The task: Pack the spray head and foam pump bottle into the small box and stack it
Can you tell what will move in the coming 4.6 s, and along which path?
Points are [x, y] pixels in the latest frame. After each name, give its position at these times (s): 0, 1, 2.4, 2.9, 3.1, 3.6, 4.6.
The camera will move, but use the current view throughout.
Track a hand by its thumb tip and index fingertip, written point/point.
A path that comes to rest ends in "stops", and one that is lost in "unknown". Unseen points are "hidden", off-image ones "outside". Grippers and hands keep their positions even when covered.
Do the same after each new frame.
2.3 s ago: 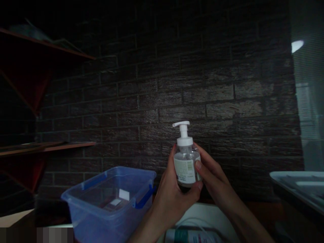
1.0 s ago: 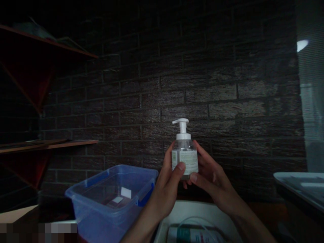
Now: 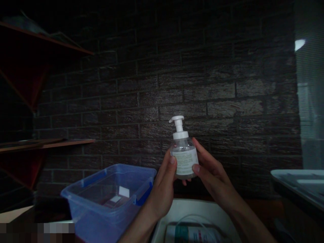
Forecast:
clear foam pump bottle: [184, 155] [184, 158] [178, 156] [179, 157] [179, 158] [178, 160] [185, 163]
left hand: [175, 155]/[180, 147] [182, 158]/[182, 147] [178, 156]/[178, 147] [175, 155]/[176, 145] [179, 155]/[178, 149] [179, 156]/[182, 151] [192, 181]/[182, 152]
right hand: [194, 166]/[193, 139] [190, 172]/[191, 142] [194, 166]/[191, 144] [195, 164]/[190, 145] [193, 166]/[190, 145] [192, 166]/[189, 148] [183, 184]/[185, 151]

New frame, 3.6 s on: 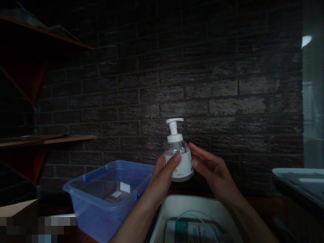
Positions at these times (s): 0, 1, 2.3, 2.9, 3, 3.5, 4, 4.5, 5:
clear foam pump bottle: [178, 157] [185, 160] [187, 169] [187, 168] [187, 167] [187, 153] [190, 161] [189, 156] [186, 155]
left hand: [180, 153]/[182, 148] [193, 178]/[183, 149] [197, 185]/[185, 152] [195, 180]/[190, 150] [194, 181]/[190, 150] [194, 166]/[187, 146] [184, 153]/[192, 158] [185, 153]/[186, 154] [191, 168]/[189, 153]
right hand: [193, 163]/[190, 145] [183, 181]/[186, 148] [188, 179]/[184, 149] [189, 178]/[185, 149] [191, 175]/[185, 148] [187, 172]/[191, 143] [197, 150]/[188, 160] [196, 151]/[190, 155] [198, 157]/[197, 153]

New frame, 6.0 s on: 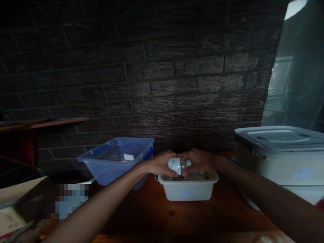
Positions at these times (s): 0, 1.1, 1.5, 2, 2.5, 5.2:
clear foam pump bottle: [179, 165] [183, 175] stops
grey box lid with handle: [281, 137] [281, 137] [281, 137] [281, 137] [281, 137] [189, 119]
left hand: [177, 177]/[179, 164] [178, 180]/[182, 176] [172, 160]/[173, 153] [165, 167]/[167, 159] [164, 168]/[165, 159] [153, 114]/[152, 109]
right hand: [184, 177]/[181, 166] [194, 181]/[188, 178] [199, 162]/[196, 152] [204, 162]/[202, 157] [207, 166]/[203, 158] [224, 119]/[219, 113]

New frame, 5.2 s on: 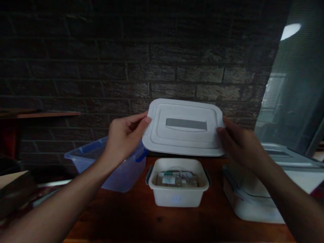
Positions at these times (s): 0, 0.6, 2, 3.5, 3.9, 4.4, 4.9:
grey box lid with handle: [185, 127] [178, 157] [179, 174] stops
left hand: [151, 119]/[150, 113] [152, 156]/[158, 153] [156, 171]/[159, 162] [153, 175]/[149, 167] [156, 177]/[151, 166] [153, 181]/[148, 168] [156, 178]/[154, 166]
right hand: [219, 130]/[215, 123] [202, 157]/[202, 161] [202, 171]/[199, 163] unknown

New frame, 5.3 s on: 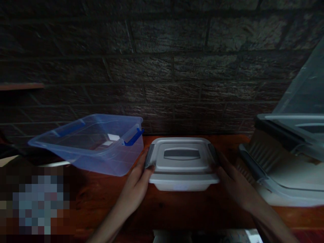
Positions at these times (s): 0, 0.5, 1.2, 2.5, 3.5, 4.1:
small white storage box: [182, 184] [183, 184] [182, 183] [182, 181] hidden outside
grey box lid with handle: [182, 157] [182, 157] [181, 158] [180, 153] outside outside

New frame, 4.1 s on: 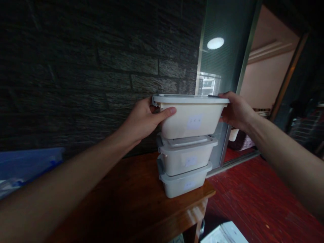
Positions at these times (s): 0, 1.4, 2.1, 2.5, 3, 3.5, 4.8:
small white storage box: [191, 119] [191, 129] [191, 129] [191, 129] [191, 128] [188, 127] [182, 124]
grey box lid with handle: [191, 98] [192, 110] [193, 109] [193, 109] [194, 109] [190, 108] [184, 108]
white lidded storage box: [187, 156] [187, 156] [187, 156] [187, 156] [190, 158] [186, 155] [181, 150]
white lidded storage box: [184, 181] [184, 181] [184, 181] [187, 182] [188, 181] [184, 179] [179, 172]
left hand: [177, 109]/[172, 101] [178, 125]/[169, 110] [163, 162]/[149, 143] [176, 180]/[163, 156] [176, 179]/[165, 158] [173, 175]/[164, 154] [168, 167]/[161, 149]
right hand: [220, 95]/[210, 100] [214, 107]/[213, 110] [230, 111]/[220, 116] [210, 167]/[203, 152] [206, 171]/[200, 158] [202, 168]/[197, 158] [195, 162]/[191, 151]

